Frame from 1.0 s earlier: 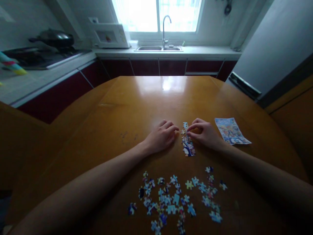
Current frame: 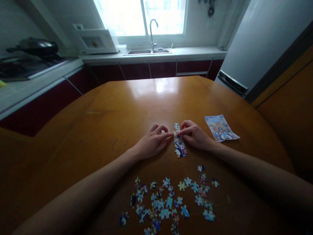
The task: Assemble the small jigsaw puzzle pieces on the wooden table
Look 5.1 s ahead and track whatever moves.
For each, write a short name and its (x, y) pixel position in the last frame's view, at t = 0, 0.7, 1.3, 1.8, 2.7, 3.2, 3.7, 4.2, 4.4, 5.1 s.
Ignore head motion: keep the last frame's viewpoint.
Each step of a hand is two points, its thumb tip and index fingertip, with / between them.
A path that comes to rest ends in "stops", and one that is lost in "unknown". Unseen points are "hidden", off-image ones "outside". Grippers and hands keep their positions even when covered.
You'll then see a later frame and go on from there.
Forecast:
right hand: (182, 135)/(176, 138) (184, 132)/(176, 134) (184, 135)/(176, 138) (183, 135)/(176, 139) (185, 130)/(178, 133) (183, 132)/(177, 135) (183, 134)/(176, 138) (183, 135)/(176, 138) (182, 136)/(176, 139) (185, 127)/(181, 130)

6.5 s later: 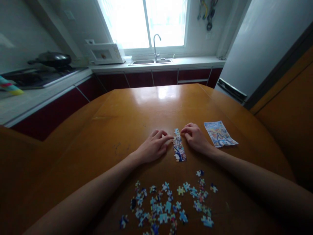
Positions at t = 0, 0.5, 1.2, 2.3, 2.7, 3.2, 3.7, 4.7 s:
light blue puzzle piece: hidden hidden hidden hidden hidden hidden (150, 192) (178, 163)
right hand: (184, 133)/(181, 135) (185, 133)/(181, 135) (185, 133)/(181, 135) (185, 133)/(181, 134) (170, 157)/(167, 159) (153, 212)/(158, 208) (154, 195)/(150, 203) (183, 168)/(177, 167)

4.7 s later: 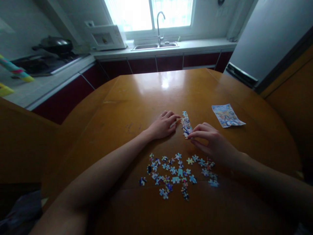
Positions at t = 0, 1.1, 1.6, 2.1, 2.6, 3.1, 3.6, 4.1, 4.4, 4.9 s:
light blue puzzle piece: (187, 137) (190, 135) (188, 138) (198, 149) (193, 154) stops
right hand: (192, 141)/(187, 140) (194, 138)/(191, 139) (193, 140)/(190, 142) (202, 154)/(204, 159) (201, 160)/(206, 164) (201, 160)/(202, 167) (202, 154)/(202, 157) (204, 136)/(203, 137) (202, 136)/(202, 138) (201, 141)/(199, 142)

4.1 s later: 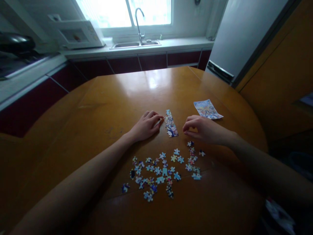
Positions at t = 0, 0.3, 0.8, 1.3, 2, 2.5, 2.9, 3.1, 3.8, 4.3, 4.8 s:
pale blue patterned puzzle piece: (148, 196) (148, 196) (148, 196) (148, 196) (158, 134) (164, 104) (165, 114) (164, 115) stops
right hand: (186, 133)/(185, 135) (184, 133)/(184, 136) (183, 138)/(182, 140) (168, 160)/(165, 160) (145, 209)/(150, 207) (163, 107)/(163, 104) (165, 112)/(164, 114) (165, 113)/(164, 114) (165, 116)/(164, 117) (169, 105)/(166, 107) (169, 113)/(166, 118)

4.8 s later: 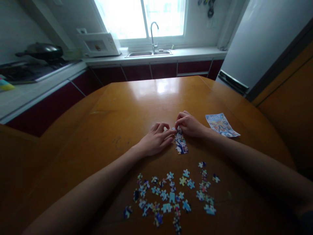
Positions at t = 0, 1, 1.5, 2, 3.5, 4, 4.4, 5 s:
left hand: (173, 139)/(178, 133) (170, 134)/(173, 129) (167, 131)/(169, 128) stops
right hand: (179, 125)/(175, 130) (184, 118)/(181, 123) (185, 119)/(181, 122) (184, 119)/(179, 118) (184, 119)/(179, 119) (184, 119)/(179, 119) (184, 118)/(179, 118) (166, 189)/(172, 194)

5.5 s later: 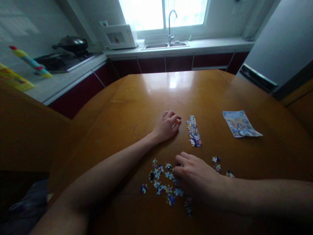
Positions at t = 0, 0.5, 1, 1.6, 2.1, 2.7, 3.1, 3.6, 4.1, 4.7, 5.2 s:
light blue puzzle piece: (199, 164) (199, 164) (199, 164) (199, 164) (199, 164) (199, 164) (199, 164) (198, 163) (197, 158) stops
sky blue puzzle piece: (176, 179) (192, 113) (189, 117) stops
left hand: (180, 122)/(182, 120) (183, 125)/(184, 124) (185, 129)/(190, 124) (185, 129)/(190, 123) (185, 129)/(190, 123) (183, 122)/(186, 117) (180, 121)/(183, 117) (181, 122)/(184, 119) stops
right hand: (178, 181)/(181, 182) (192, 113)/(195, 114) (189, 117)/(190, 118) (189, 116)/(188, 117) (193, 116)/(189, 121) (192, 118)/(188, 121) (193, 132)/(189, 134) (204, 160)/(203, 164) (206, 150)/(204, 154) (203, 159)/(200, 161) (202, 159)/(200, 160)

